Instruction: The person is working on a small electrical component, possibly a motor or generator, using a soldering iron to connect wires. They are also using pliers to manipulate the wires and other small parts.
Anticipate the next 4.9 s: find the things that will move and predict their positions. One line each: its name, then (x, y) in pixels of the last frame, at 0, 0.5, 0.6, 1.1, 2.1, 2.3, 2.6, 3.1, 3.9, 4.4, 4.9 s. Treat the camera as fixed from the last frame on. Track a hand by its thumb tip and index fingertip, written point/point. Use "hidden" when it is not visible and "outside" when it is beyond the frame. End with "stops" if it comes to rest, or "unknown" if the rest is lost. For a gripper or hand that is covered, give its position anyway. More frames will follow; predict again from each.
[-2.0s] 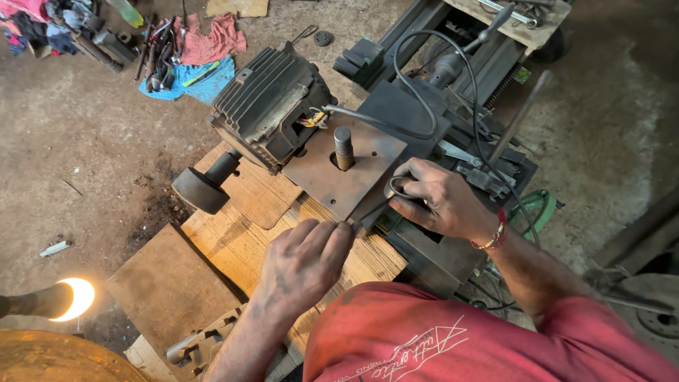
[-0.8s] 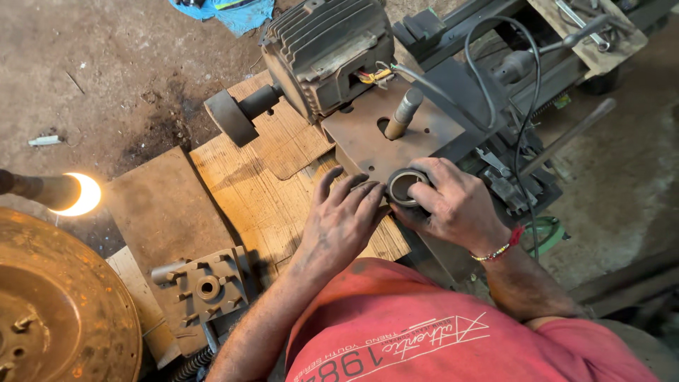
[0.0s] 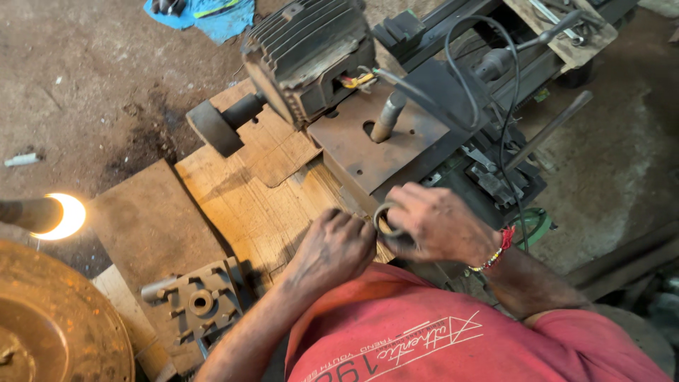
metal ring bushing: (387, 220) (429, 280) (440, 277) (438, 218) hidden hidden hidden (447, 261) stops
black insulating tape strip: (389, 260) (400, 295) (406, 293) (335, 203) (386, 214) (388, 220) (422, 192) (400, 73) (369, 77) (377, 75) (398, 45)
black motor power cable: (458, 74) (458, 74) (458, 74) (458, 74) (458, 74) (458, 74) (458, 74) (477, 109) (464, 90) (467, 88) (470, 94)
left hand: (373, 242)/(364, 235) (373, 308)/(370, 300) (362, 298)/(362, 291) (328, 210)/(343, 198) (389, 219)/(404, 204) (393, 220)/(409, 199) (385, 188)/(375, 141) (370, 84)/(374, 68) (370, 95)/(365, 77) (370, 88)/(370, 70) (371, 78)/(370, 66)
right hand: (386, 246)/(397, 224) (440, 308)/(455, 286) (456, 292)/(462, 275) (429, 229)/(437, 216) (408, 233)/(410, 208) (390, 224)/(388, 207) (418, 198)/(423, 191) (408, 77)/(410, 70) (371, 83)/(389, 81) (380, 80)/(384, 82) (392, 54)/(396, 44)

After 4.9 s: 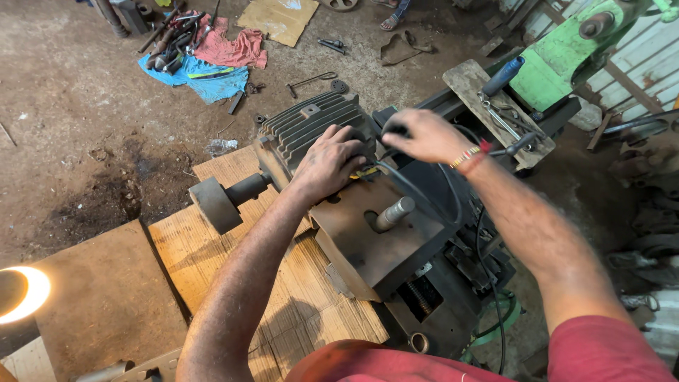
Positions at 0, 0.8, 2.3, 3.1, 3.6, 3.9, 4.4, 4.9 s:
black insulating tape strip: (388, 136) (367, 151) (364, 147) (359, 136) (351, 146) (365, 141) (369, 142) (365, 128)
black motor power cable: (451, 187) (464, 135) (469, 129) (473, 128) (474, 130) (461, 200) stops
left hand: (364, 162)/(363, 151) (359, 153)/(356, 144) (358, 149)/(356, 143) (360, 146)/(358, 141) (355, 148)/(359, 142) (358, 147)/(362, 144) (364, 154)/(363, 147) (362, 159)/(362, 149)
right hand: (383, 142)/(386, 134) (378, 164)/(373, 152) (366, 148)/(365, 136) (362, 139)/(358, 139) (371, 166)/(364, 162) (361, 147)/(361, 137) (376, 145)/(358, 133) (364, 114)/(363, 112)

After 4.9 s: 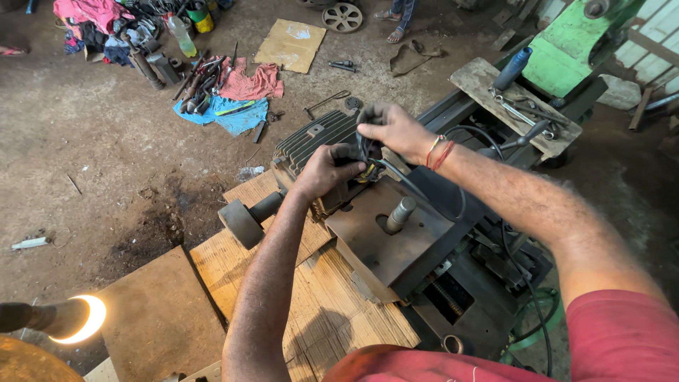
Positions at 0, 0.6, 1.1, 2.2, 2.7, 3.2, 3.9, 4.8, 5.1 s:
black insulating tape strip: (362, 140) (376, 137) (368, 151) (345, 156) (343, 148) (355, 143) (370, 111) (395, 121) (362, 147)
black motor power cable: (463, 197) (459, 183) (461, 203) (458, 192) (454, 189) (457, 197) (454, 183) (459, 182) (454, 194)
left hand: (363, 169)/(363, 160) (360, 164)/(359, 157) (362, 162)/(358, 154) (343, 160)/(357, 149) (339, 156)/(352, 146) (353, 161)/(356, 152) (362, 163)/(355, 155) (355, 146)/(351, 139) (355, 152)/(354, 145)
right hand: (359, 127)/(358, 125) (384, 125)/(375, 107) (381, 156)/(374, 151) (366, 172)/(361, 171) (350, 174)/(344, 167) (354, 137)/(357, 133) (364, 101)/(370, 98) (380, 133)/(384, 124) (364, 159)/(366, 148)

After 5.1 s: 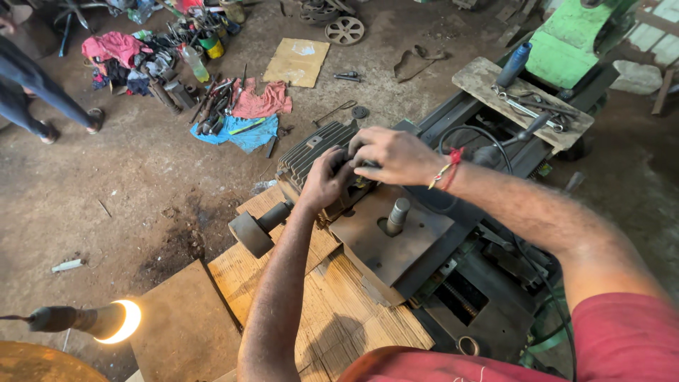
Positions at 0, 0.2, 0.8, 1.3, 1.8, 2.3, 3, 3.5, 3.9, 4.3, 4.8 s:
black insulating tape strip: (359, 161) (349, 156) (341, 165) (355, 156) (355, 148) (366, 140) (367, 166) (340, 164) (339, 168) (348, 168) (359, 169)
black motor power cable: (454, 202) (456, 132) (457, 199) (455, 203) (451, 206) (453, 127) (450, 132) (452, 142) (459, 143) hidden hidden
left hand: (355, 166)/(353, 160) (346, 168)/(351, 162) (343, 167)/(352, 162) (350, 167)/(354, 163) (357, 168)/(355, 163) (357, 163)/(350, 155) (346, 168)/(347, 162) (345, 169)/(349, 166) (345, 170)/(352, 166) (355, 168)/(359, 154) (366, 166)/(373, 153)
right hand: (361, 172)/(363, 162) (362, 174)/(351, 165) (363, 183)/(362, 179) (352, 161)/(355, 153) (352, 142)/(352, 136) (359, 148)/(365, 139) (366, 172)/(369, 162) (360, 179)/(345, 174) (356, 175)/(344, 173) (370, 187)/(350, 181) (376, 182)/(355, 167)

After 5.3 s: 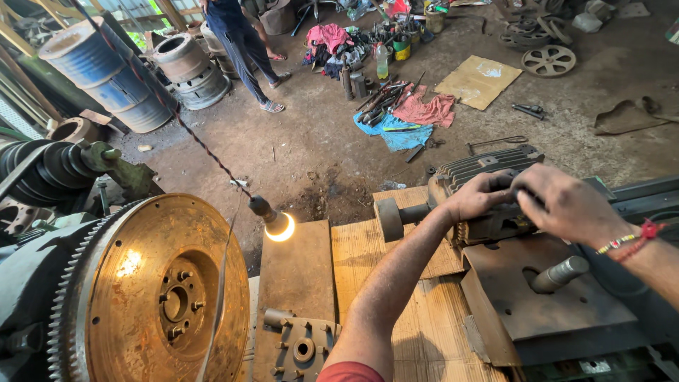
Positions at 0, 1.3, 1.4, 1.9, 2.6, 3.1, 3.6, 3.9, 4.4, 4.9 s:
black insulating tape strip: (516, 190) (512, 169) (516, 179) (524, 201) hidden hidden (494, 168) (508, 170) (519, 198) (516, 205)
black motor power cable: hidden (604, 271) (586, 274) hidden hidden hidden (652, 203) (612, 273) (636, 206) (614, 280)
left hand: (514, 196)/(526, 186) (508, 194)/(500, 181) (503, 189)/(501, 174) (510, 203)/(514, 195) (497, 194)/(508, 188) (498, 212)/(506, 198) (509, 203)/(496, 184) (502, 199)/(501, 189) (492, 198)/(502, 197) (506, 208)/(511, 205)
right hand: (518, 201)/(519, 189) (504, 176)/(517, 168) (504, 181)/(517, 173) (527, 208)/(533, 194) (526, 221)/(513, 215) (496, 198)/(484, 184) (482, 175)/(497, 166) (495, 175)/(506, 170) (528, 213)/(516, 201) (515, 205)/(517, 198)

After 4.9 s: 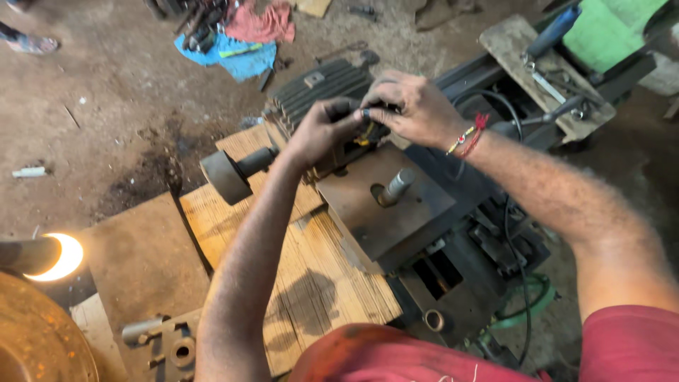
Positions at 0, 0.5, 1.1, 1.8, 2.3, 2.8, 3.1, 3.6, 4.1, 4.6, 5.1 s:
black insulating tape strip: (368, 111) (372, 99) (356, 106) (379, 109) (385, 103) (384, 99) (381, 105) (367, 114) (372, 115) (378, 117) (353, 116)
black motor power cable: (463, 168) (461, 165) (457, 168) (466, 167) (467, 159) (483, 80) (480, 87) (468, 95) (476, 97) (477, 100) (492, 80)
left hand: (363, 116)/(369, 112) (371, 118)/(367, 107) (336, 82)/(336, 86) (373, 125)/(367, 110) (372, 117)/(371, 98) (373, 107)/(375, 107) (369, 109)/(371, 118) (364, 100)/(366, 113) (370, 102)/(372, 117) (370, 122)/(367, 109) (369, 120)/(365, 106)
right hand: (368, 113)/(368, 103) (371, 99)/(374, 91) (372, 123)/(370, 110) (378, 113)/(379, 110) (387, 112)/(382, 100) (385, 107)/(387, 95) (382, 116)/(386, 106) (373, 119)/(379, 114) (371, 126)/(385, 114) (377, 125)/(390, 117) (365, 122)/(365, 117)

